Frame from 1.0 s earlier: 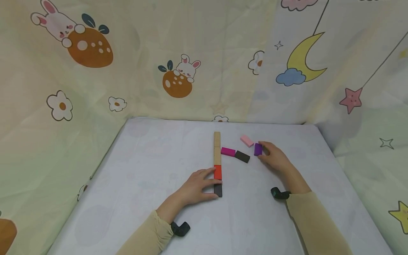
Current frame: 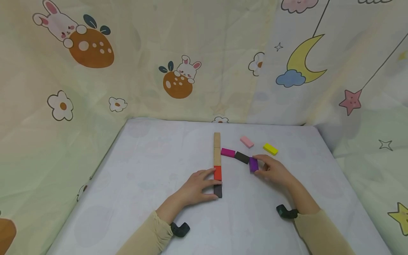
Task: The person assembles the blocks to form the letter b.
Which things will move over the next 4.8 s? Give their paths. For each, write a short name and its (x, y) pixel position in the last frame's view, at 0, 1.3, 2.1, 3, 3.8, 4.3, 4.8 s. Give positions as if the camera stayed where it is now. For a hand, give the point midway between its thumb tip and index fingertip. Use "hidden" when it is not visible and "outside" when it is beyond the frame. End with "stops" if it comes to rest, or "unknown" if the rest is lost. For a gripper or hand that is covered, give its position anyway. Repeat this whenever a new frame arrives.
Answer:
right hand: (257, 165) (257, 168) (256, 168) (276, 154) (270, 151) stops

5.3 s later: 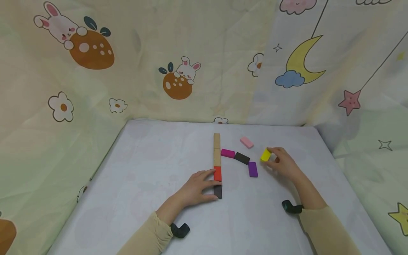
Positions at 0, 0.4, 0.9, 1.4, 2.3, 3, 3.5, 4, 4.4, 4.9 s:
yellow block: (266, 155) (263, 160) (258, 170) (255, 178) (251, 185) stops
right hand: (268, 156) (265, 161) (260, 172) (257, 181) (253, 188) stops

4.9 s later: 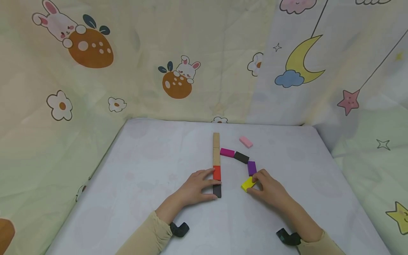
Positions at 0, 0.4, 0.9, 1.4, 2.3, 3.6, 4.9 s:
light pink block: (245, 142) (245, 142) (245, 142) (245, 142) (245, 142) (248, 141) (255, 144)
right hand: (252, 188) (257, 178) (265, 155) (260, 144) (255, 142) (249, 141) (256, 144)

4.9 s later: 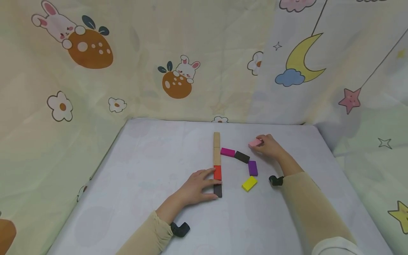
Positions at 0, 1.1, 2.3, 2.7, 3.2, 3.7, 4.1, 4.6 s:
light pink block: (255, 143) (254, 144) (246, 164) (240, 175) (234, 186) (232, 188) stops
right hand: (257, 143) (259, 144) (251, 165) (244, 177) (238, 188) (236, 190) (235, 191) (235, 185)

